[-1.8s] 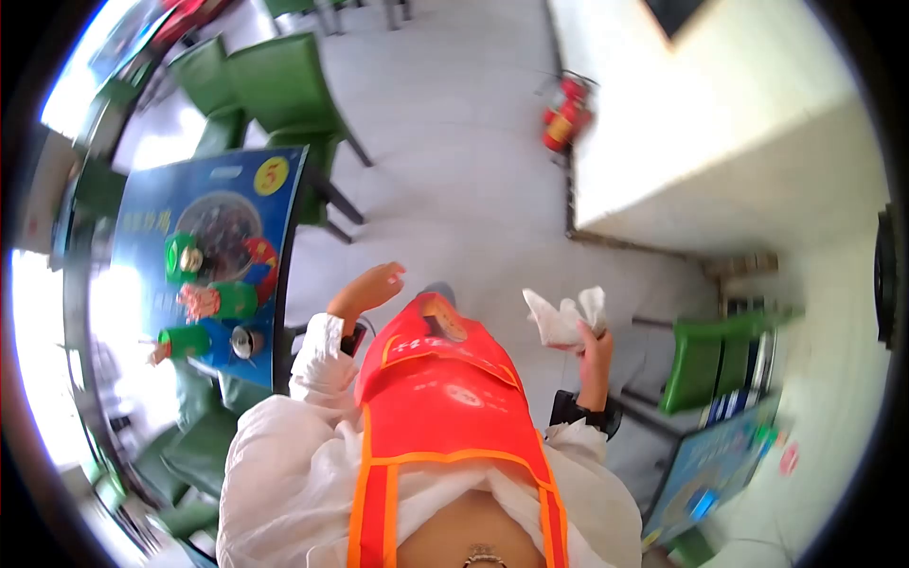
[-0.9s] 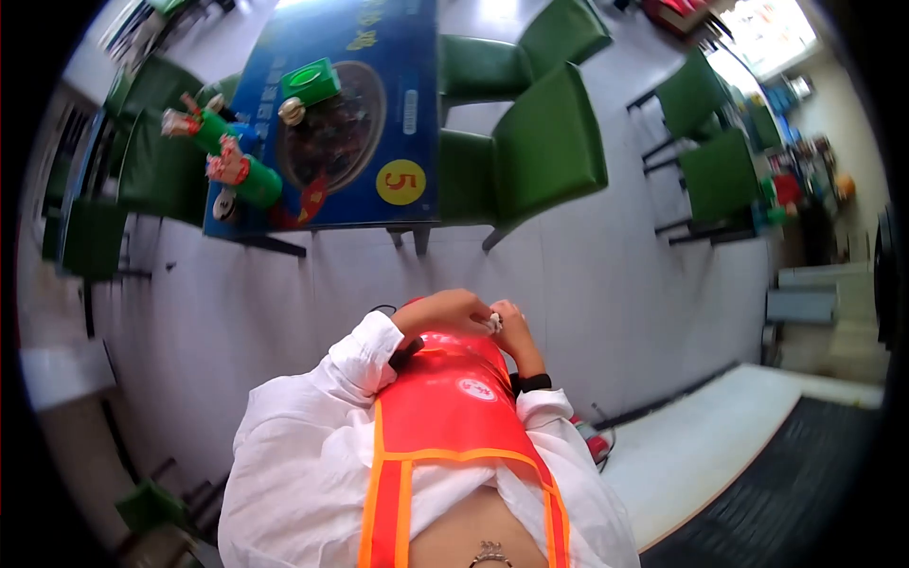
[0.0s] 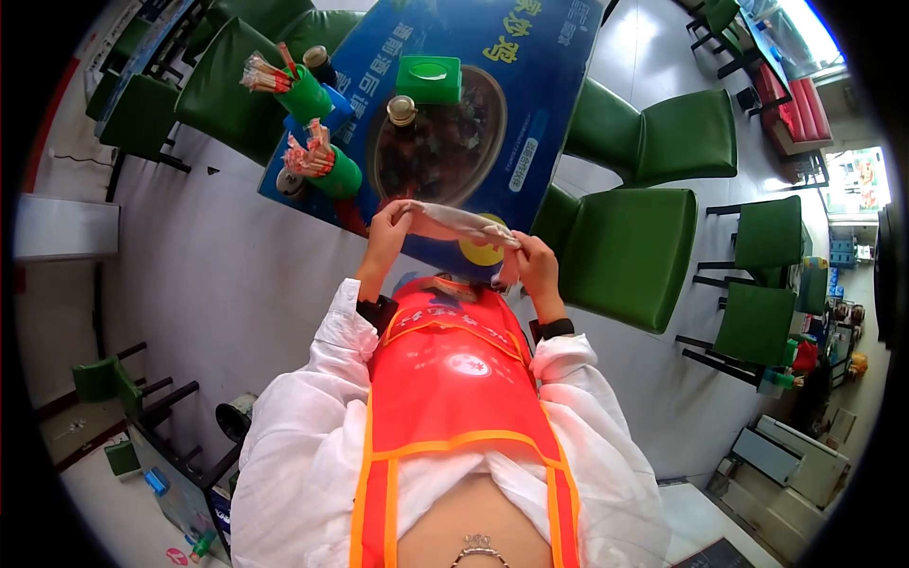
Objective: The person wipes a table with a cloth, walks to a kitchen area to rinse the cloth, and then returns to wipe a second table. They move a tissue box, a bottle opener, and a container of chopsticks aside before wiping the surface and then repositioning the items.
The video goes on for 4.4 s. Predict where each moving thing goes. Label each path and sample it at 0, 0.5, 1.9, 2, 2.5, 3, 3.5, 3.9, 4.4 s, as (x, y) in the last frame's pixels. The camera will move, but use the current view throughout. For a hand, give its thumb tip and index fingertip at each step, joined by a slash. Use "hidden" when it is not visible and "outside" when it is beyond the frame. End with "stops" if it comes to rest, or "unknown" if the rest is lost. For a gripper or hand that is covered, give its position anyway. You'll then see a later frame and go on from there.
off-white cleaning cloth: (457, 224) (494, 193) (486, 186) (489, 167) (491, 120) (491, 109) (505, 155) (512, 245) (651, 423)
left hand: (413, 212)/(417, 207) (431, 159)/(430, 154) (467, 230)/(471, 195) (478, 209)/(478, 177) (504, 170)/(491, 132) (499, 153)/(491, 126) (490, 167)/(484, 142) (514, 282)/(517, 258) (646, 423)/(643, 414)
right hand: (516, 247)/(515, 233) (561, 203)/(565, 200) (493, 211)/(493, 184) (491, 187)/(490, 166) (493, 129)/(485, 113) (483, 115)/(481, 94) (500, 184)/(503, 161) (528, 280)/(524, 276) (661, 428)/(660, 420)

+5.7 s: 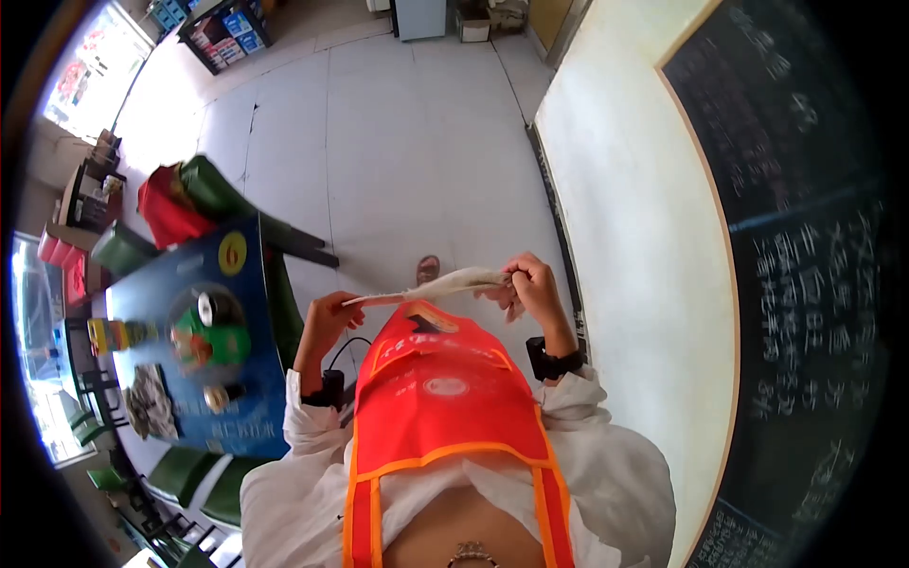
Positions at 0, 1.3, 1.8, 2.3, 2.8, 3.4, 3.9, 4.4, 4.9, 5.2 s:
off-white cleaning cloth: (447, 285) outside outside outside outside outside outside outside outside outside
frosted yellowish swinging door: (551, 21) (551, 21) (551, 21) (670, 10) (653, 39) hidden hidden outside stops
left hand: (358, 304)/(365, 302) outside outside outside outside outside outside outside outside outside
right hand: (522, 272)/(508, 271) outside outside outside outside outside outside outside outside outside

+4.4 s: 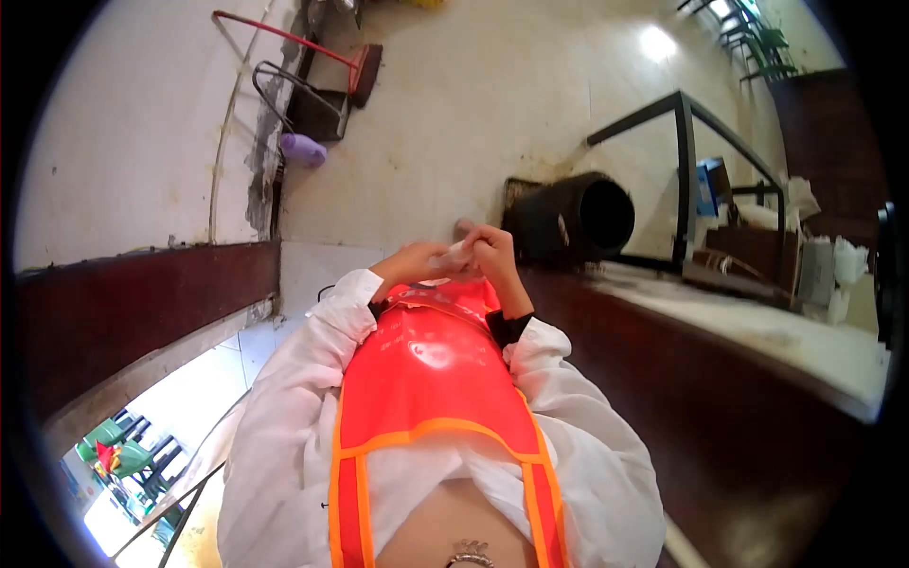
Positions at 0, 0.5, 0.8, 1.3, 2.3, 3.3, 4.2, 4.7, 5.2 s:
off-white cleaning cloth: (457, 256) (476, 90) (341, 71) (191, 90) (231, 487) outside outside outside outside
left hand: (452, 270)/(458, 255) (435, 95)/(443, 83) (323, 62)/(330, 38) (193, 125)/(186, 120) (269, 501)/(257, 499) outside outside outside outside
right hand: (479, 248)/(468, 249) (518, 61)/(502, 74) (365, 79)/(358, 80) (206, 62)/(210, 58) (213, 469)/(210, 469) outside outside outside outside

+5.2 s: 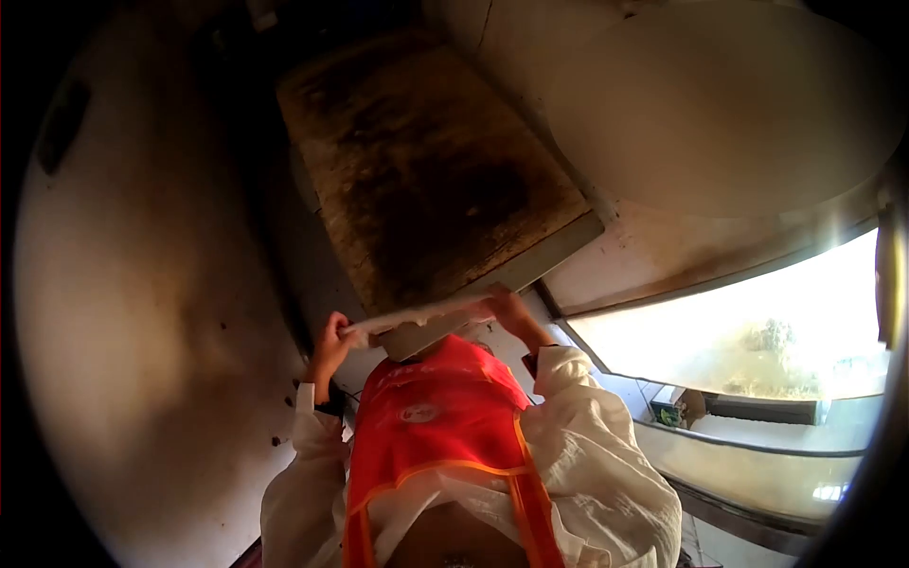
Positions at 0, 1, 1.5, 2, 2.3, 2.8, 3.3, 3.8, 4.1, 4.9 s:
off-white cleaning cloth: (419, 314) (453, 308) (469, 291) (451, 327) (455, 346) (540, 276) (446, 340) (463, 345) (524, 302) (452, 340)
left hand: (358, 328)/(347, 323) (435, 360)/(433, 332) (496, 311)/(492, 296) (414, 319)/(407, 317) (407, 351)/(402, 350) (489, 302)/(485, 295) (392, 386)/(386, 382) (433, 374)/(432, 370) (496, 331)/(490, 331) (412, 385)/(411, 385)
right hand: (485, 305)/(480, 298) (484, 322)/(476, 307) (497, 331)/(487, 312) (490, 348)/(483, 333) (492, 333)/(489, 322) (583, 246)/(584, 241) (486, 317)/(467, 306) (488, 332)/(468, 326) (557, 292)/(541, 280) (483, 311)/(481, 297)

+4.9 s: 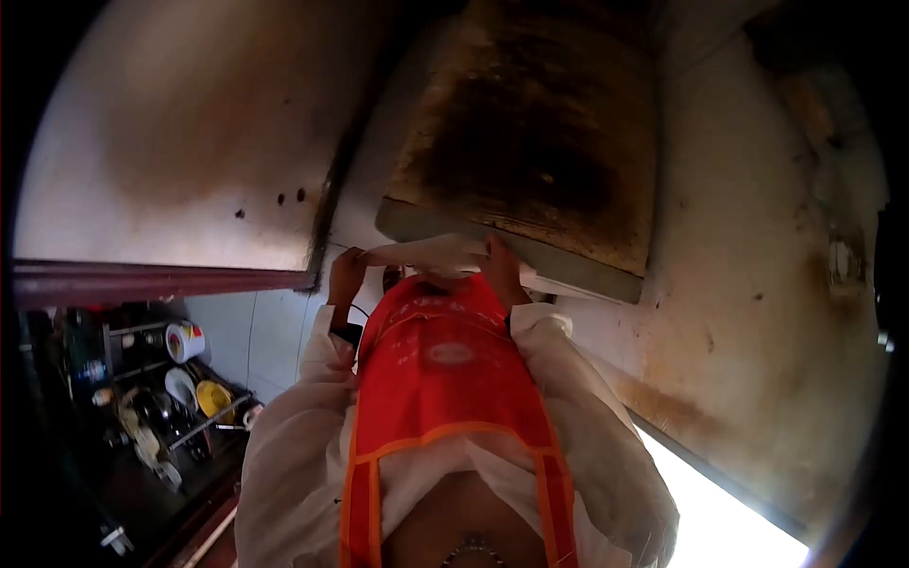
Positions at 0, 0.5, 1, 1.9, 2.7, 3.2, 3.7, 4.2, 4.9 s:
off-white cleaning cloth: (430, 254) (470, 270) (560, 288) (473, 251) (501, 326) (452, 390) (476, 437) (376, 541) outside
left hand: (366, 256)/(366, 257) (430, 253)/(433, 256) (509, 259)/(505, 258) (430, 243)/(434, 239) (481, 274)/(480, 273) (460, 325)/(454, 326) (441, 469)/(442, 464) (399, 538)/(404, 534) outside
right hand: (477, 258)/(486, 245) (503, 267)/(497, 259) (595, 306)/(606, 295) (480, 275)/(486, 243) (491, 363)/(515, 355) (426, 427)/(453, 433) (435, 547)/(446, 546) outside outside

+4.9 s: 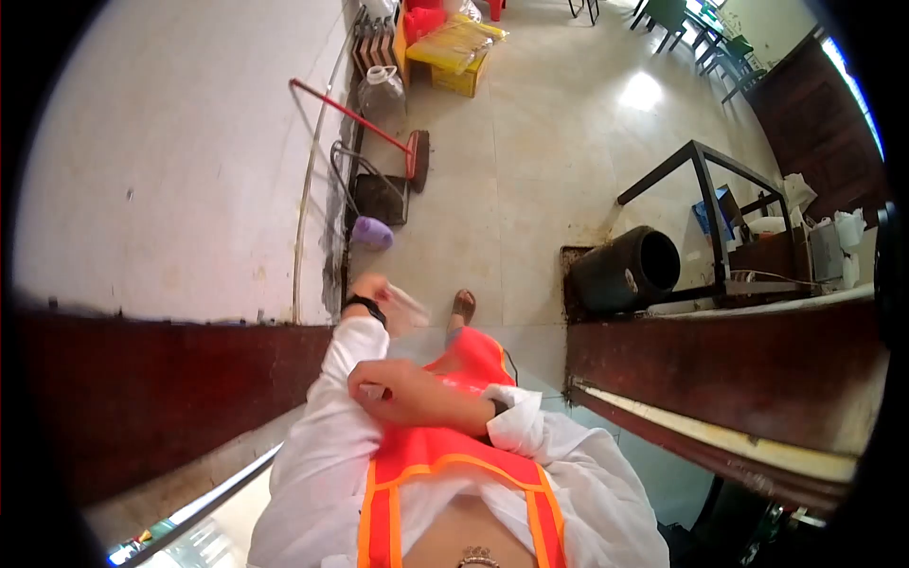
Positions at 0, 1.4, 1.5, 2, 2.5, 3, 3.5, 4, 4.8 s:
off-white cleaning cloth: (403, 307) outside outside outside outside outside (661, 3) outside outside
left hand: (387, 291)/(387, 296) outside outside outside outside outside outside outside outside
right hand: (362, 401)/(355, 393) outside outside outside outside outside outside/(661, 3) outside outside

